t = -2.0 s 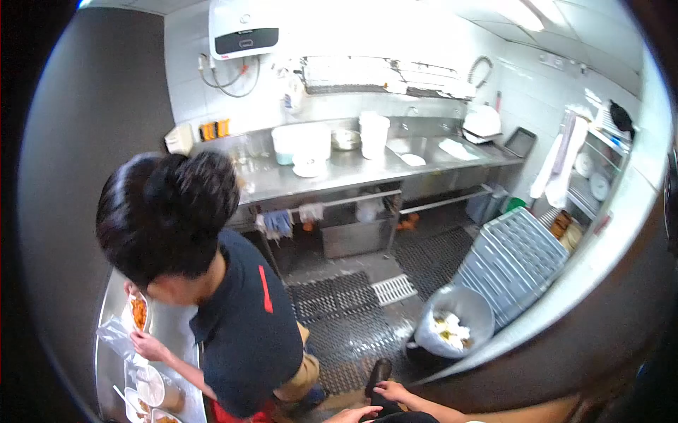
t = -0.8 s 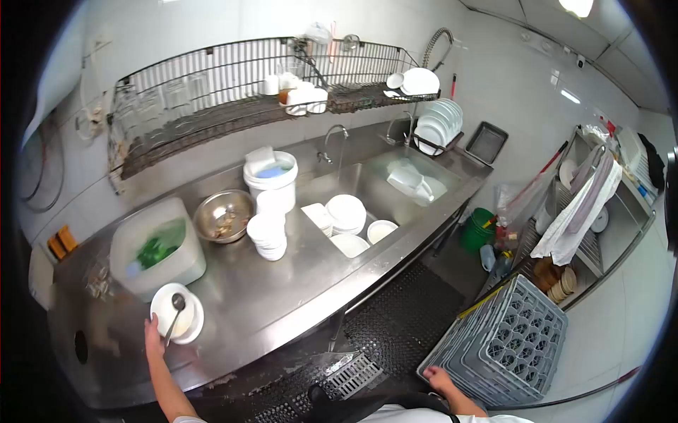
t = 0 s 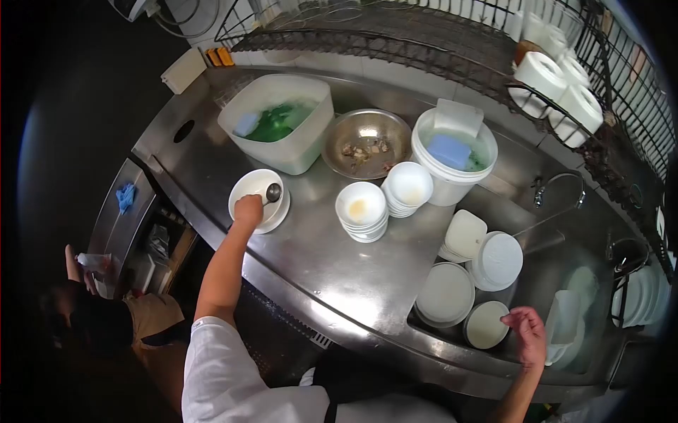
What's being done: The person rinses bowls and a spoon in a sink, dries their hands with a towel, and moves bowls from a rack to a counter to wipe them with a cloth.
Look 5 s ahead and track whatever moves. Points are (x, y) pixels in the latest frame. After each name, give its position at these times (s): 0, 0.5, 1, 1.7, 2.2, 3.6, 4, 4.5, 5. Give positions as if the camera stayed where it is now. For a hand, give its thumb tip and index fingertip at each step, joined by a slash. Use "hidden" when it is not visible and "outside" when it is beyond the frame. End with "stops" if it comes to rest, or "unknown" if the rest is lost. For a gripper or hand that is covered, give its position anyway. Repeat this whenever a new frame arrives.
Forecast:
metal spoon: (270, 197) (254, 182) (430, 295) (503, 301) (513, 271) (519, 259) (514, 268) (483, 274) (269, 131)
left hand: (259, 206)/(256, 206) (248, 192)/(245, 195) (425, 309)/(425, 317) (520, 268)/(517, 268) (514, 286)/(512, 281) (528, 262)/(529, 261) (515, 281)/(516, 285) (464, 301)/(467, 297) (271, 138)/(275, 141)
right hand: (525, 318)/(514, 315) (543, 364)/(536, 361) (534, 249)/(548, 234) (526, 249)/(527, 240) (517, 260)/(516, 255) (526, 248)/(528, 241) (518, 254)/(518, 252) (511, 276)/(511, 270) (503, 284)/(500, 279)

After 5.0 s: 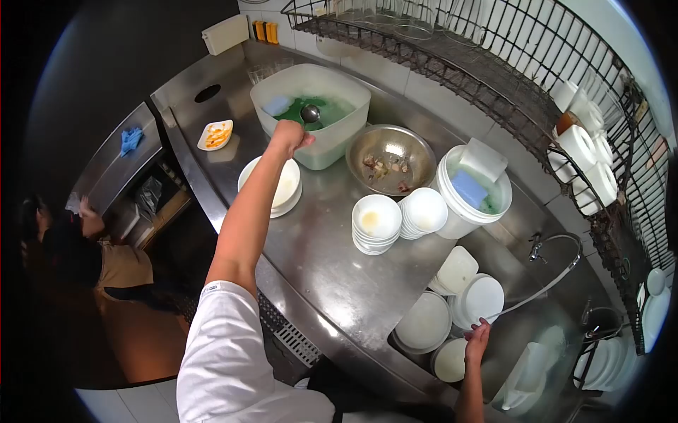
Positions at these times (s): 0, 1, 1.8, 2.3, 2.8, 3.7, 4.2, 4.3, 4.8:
white bowl with creamy residue: (271, 182) (265, 214) (481, 353) (463, 361) stops
white paper napkin: hidden (279, 184) (279, 184) (279, 184) (276, 184) (239, 186) (388, 306) (442, 311) (433, 337)
round white plate: (283, 201) (283, 201) (283, 201) (283, 201) (283, 201) (272, 195) (434, 335) (472, 336) (484, 303)
left hand: (305, 126)/(308, 130) (245, 239)/(245, 229) (455, 368)/(453, 347) (356, 299)/(354, 291) (281, 200)/(263, 184) (255, 199)/(252, 191) (412, 329)/(405, 317) (459, 327)/(456, 323) (439, 328)/(453, 345)
right hand: (484, 324)/(482, 319) (481, 328)/(464, 328) (498, 353)/(501, 345) (481, 349)/(480, 348) (491, 311)/(491, 311) (508, 298)/(506, 297) (514, 312)/(496, 322) (495, 323)/(487, 318) (497, 318)/(488, 320)

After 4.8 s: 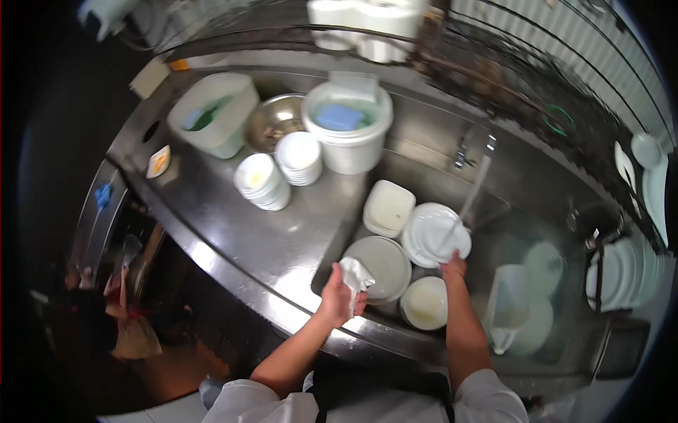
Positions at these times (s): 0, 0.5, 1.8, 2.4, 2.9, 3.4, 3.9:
white paper napkin: (356, 277) (282, 121) (278, 137) stops
small square dish with orange sauce: (159, 162) (159, 162) (158, 166) (239, 237) (395, 212) (390, 209) (388, 205)
chrome gooseneck faucet: (480, 131) (480, 131) (480, 131) (455, 124) (463, 120) stops
left hand: (333, 261)/(364, 279) (243, 117)/(246, 116) (163, 173)/(164, 170) (226, 240)/(231, 237) (381, 221)/(378, 223) (390, 220)/(396, 228) (413, 189)/(417, 194)
right hand: (458, 247)/(451, 252) (458, 255)/(453, 259) (481, 296)/(494, 296) (437, 137)/(460, 117) (464, 262)/(473, 246) (452, 265)/(449, 260) (396, 217)/(398, 208)

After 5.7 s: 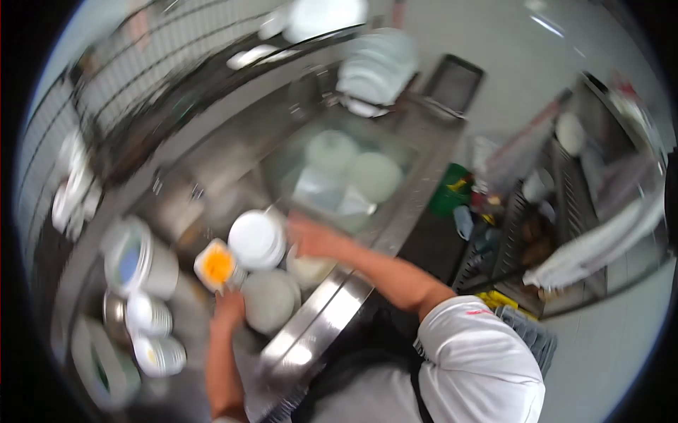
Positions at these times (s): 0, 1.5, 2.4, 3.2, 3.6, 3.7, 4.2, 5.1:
translucent plastic pitcher: (326, 192) (332, 176) (247, 210) (305, 148) (323, 132) stops
left hand: (237, 290)/(238, 283) (282, 313)/(262, 324) (395, 361)/(389, 388) (380, 405)/(370, 422) (413, 340)/(395, 355) (420, 333)/(403, 349) (441, 371)/(426, 393) (583, 325)/(582, 319)
right hand: (289, 244)/(282, 229) (350, 178)/(346, 156) (261, 192)/(249, 172) (342, 158)/(332, 134) (314, 182)/(304, 164) (303, 193)/(292, 178) (341, 339)/(305, 346) outside

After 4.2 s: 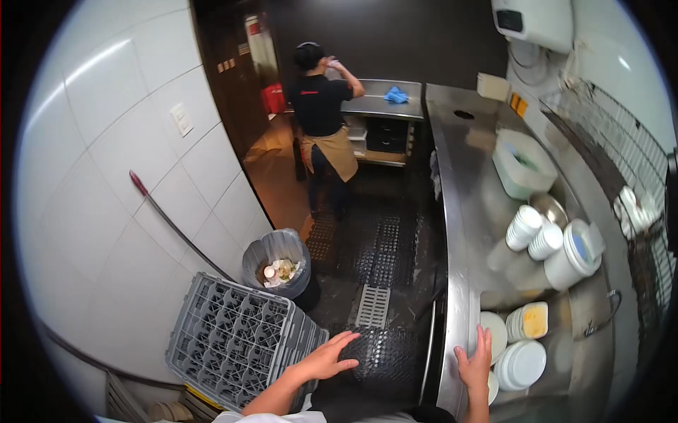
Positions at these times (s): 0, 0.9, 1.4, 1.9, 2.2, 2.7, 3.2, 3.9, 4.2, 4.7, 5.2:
white towel: hidden hidden hidden hidden outside outside outside (125, 394) (127, 422) outside outside
left hand: (355, 362)/(355, 336) (162, 384)/(164, 391) outside outside outside outside (144, 381)/(126, 386) (156, 361)/(142, 356) (141, 391)/(131, 390) (149, 422)/(148, 406) outside/(147, 393)
right hand: (459, 350)/(483, 326) (280, 228)/(286, 213) (168, 370)/(162, 367) (137, 394)/(136, 392) (141, 398)/(137, 402) (138, 385)/(136, 386) (162, 422)/(119, 391) (83, 338)/(62, 342) (157, 392)/(130, 400) (178, 384)/(155, 394) (144, 398)/(127, 384)

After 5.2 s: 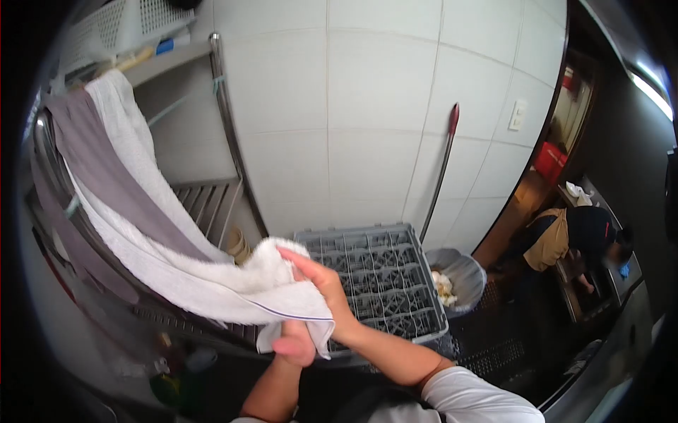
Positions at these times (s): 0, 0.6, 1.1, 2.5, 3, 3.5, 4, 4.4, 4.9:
white towel: (217, 288) (221, 211) (182, 280) (118, 306) stops
white ceramic bowl: hidden hidden hidden (130, 185) (130, 185) (127, 210) (109, 255) stops
left hand: (268, 344)/(287, 276) (288, 332)/(303, 301) (273, 381)/(271, 374) (136, 206)/(137, 206) (140, 199)/(139, 198) (131, 235)/(133, 229) (111, 232)/(111, 226) (123, 202)/(124, 204) (119, 203)/(121, 199)
right hand: (285, 287)/(281, 251) (333, 212)/(324, 211) (296, 248)/(260, 262) (266, 354)/(266, 362) (223, 375)/(232, 377) (123, 315)/(137, 315) (123, 287)/(123, 282) stops

